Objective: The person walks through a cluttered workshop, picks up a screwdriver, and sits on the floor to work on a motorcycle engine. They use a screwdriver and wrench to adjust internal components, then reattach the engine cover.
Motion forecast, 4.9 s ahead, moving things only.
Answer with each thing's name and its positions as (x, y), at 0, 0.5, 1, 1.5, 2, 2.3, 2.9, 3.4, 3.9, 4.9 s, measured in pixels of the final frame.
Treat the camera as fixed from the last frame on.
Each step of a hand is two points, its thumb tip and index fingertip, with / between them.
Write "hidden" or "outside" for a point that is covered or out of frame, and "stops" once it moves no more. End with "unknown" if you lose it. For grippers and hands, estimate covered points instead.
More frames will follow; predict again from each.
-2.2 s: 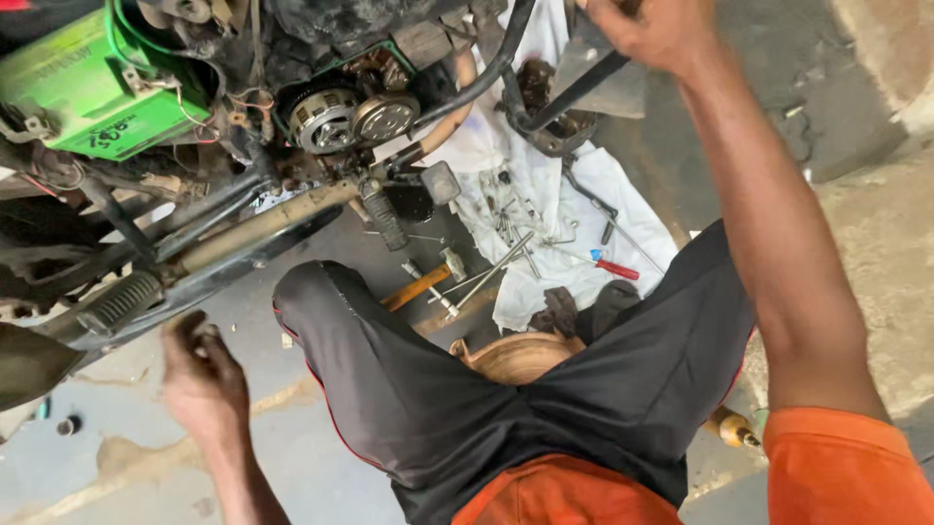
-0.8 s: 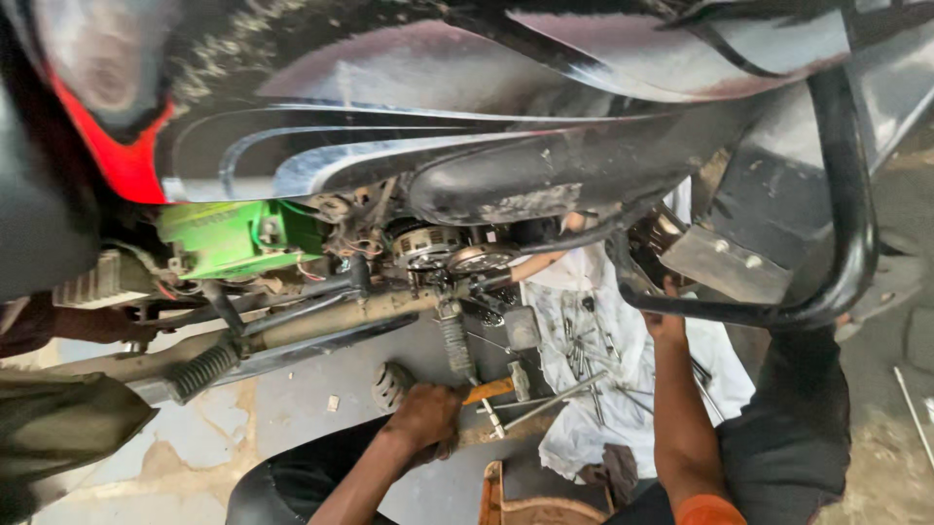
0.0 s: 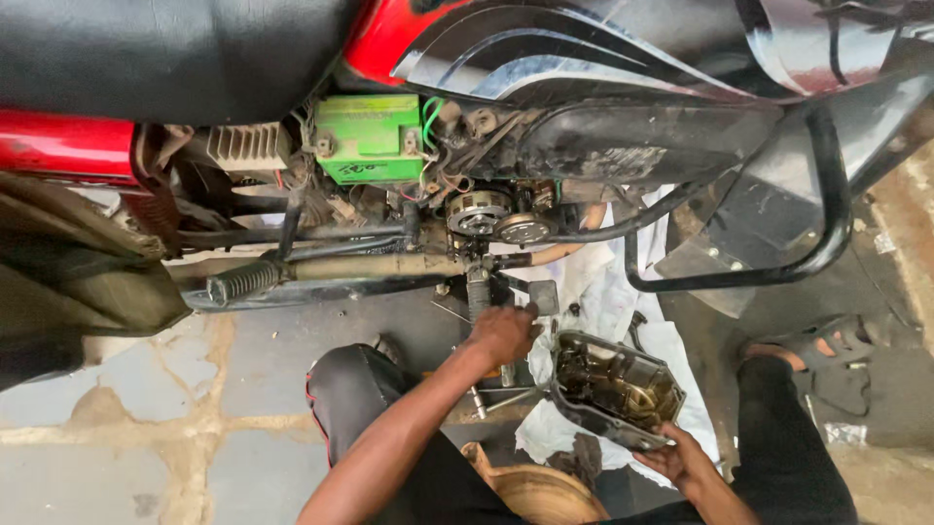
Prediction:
black metal engine cover: (614, 389) (572, 402) (573, 358) (548, 355) (508, 324) (496, 292) (495, 244) stops
left hand: (539, 331)/(530, 318) (493, 358)/(516, 338) (472, 327)/(500, 308) (446, 294)/(474, 300) (412, 297)/(438, 313) (402, 262)/(430, 287) (410, 222)/(424, 246) (412, 273)/(426, 256) (446, 281)/(431, 266) (454, 277)/(435, 283)
right hand: (656, 412)/(646, 421) (669, 421)/(646, 398) (663, 405)/(631, 321) (613, 414)/(598, 335) (565, 350)/(568, 310) (550, 294)/(551, 292) (544, 225)/(548, 237) (552, 224)/(545, 235) (547, 229)/(538, 232) (545, 223)/(564, 236)

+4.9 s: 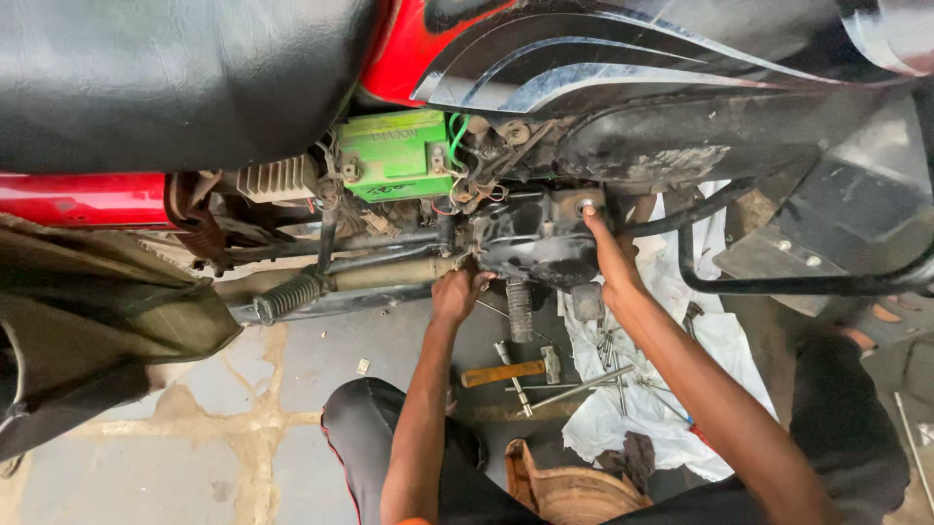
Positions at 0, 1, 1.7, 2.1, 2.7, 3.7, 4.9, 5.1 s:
black metal engine cover: (537, 239) (542, 233) (540, 230) (541, 229) (537, 228) (545, 228) stops
left hand: (493, 273)/(474, 280) (490, 268)/(484, 276) (490, 260)/(502, 268) (489, 256)/(498, 265) (480, 257)/(487, 269) (487, 255)/(496, 264) stops
right hand: (588, 216)/(609, 226) (603, 215)/(597, 208) (603, 211)/(604, 200) (601, 208)/(606, 196) (596, 209)/(607, 195) (607, 207)/(606, 198) stops

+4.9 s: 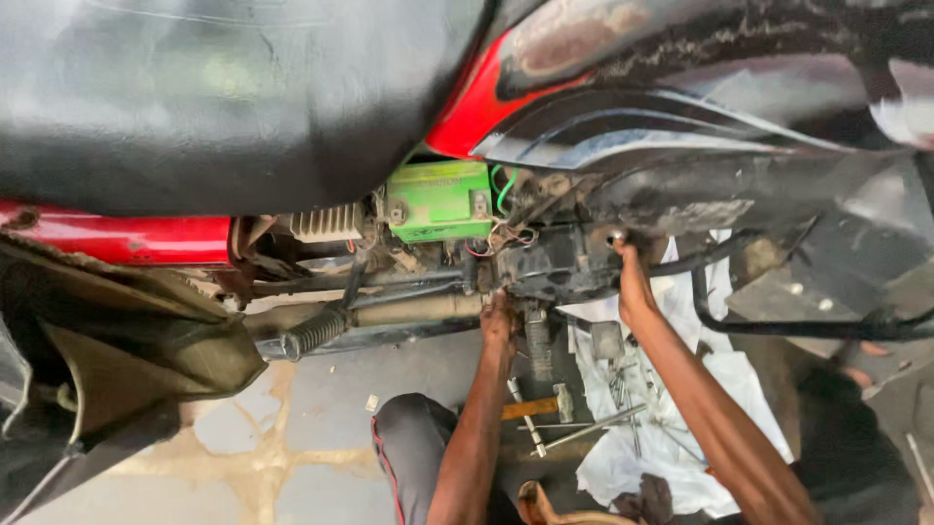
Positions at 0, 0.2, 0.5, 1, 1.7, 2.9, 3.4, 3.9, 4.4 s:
dark oily rag: (645, 499) (645, 499) (645, 499) (645, 499) (645, 499) (645, 499) (645, 499) (638, 510) (604, 471)
left hand: (501, 283)/(506, 297) (499, 286)/(505, 296) (496, 293)/(506, 302) (494, 301)/(499, 313) (494, 296)/(498, 308) (490, 291)/(499, 297) (489, 284)/(495, 288) (470, 301)/(470, 308) (546, 372)/(543, 375)
right hand: (619, 240)/(614, 229) (617, 244)/(618, 234) (614, 250)/(616, 242) (616, 257)/(610, 250) (623, 242)/(619, 238) (643, 355)/(656, 345) (606, 334)/(624, 323) (621, 510)/(625, 492) (591, 437)/(608, 450)

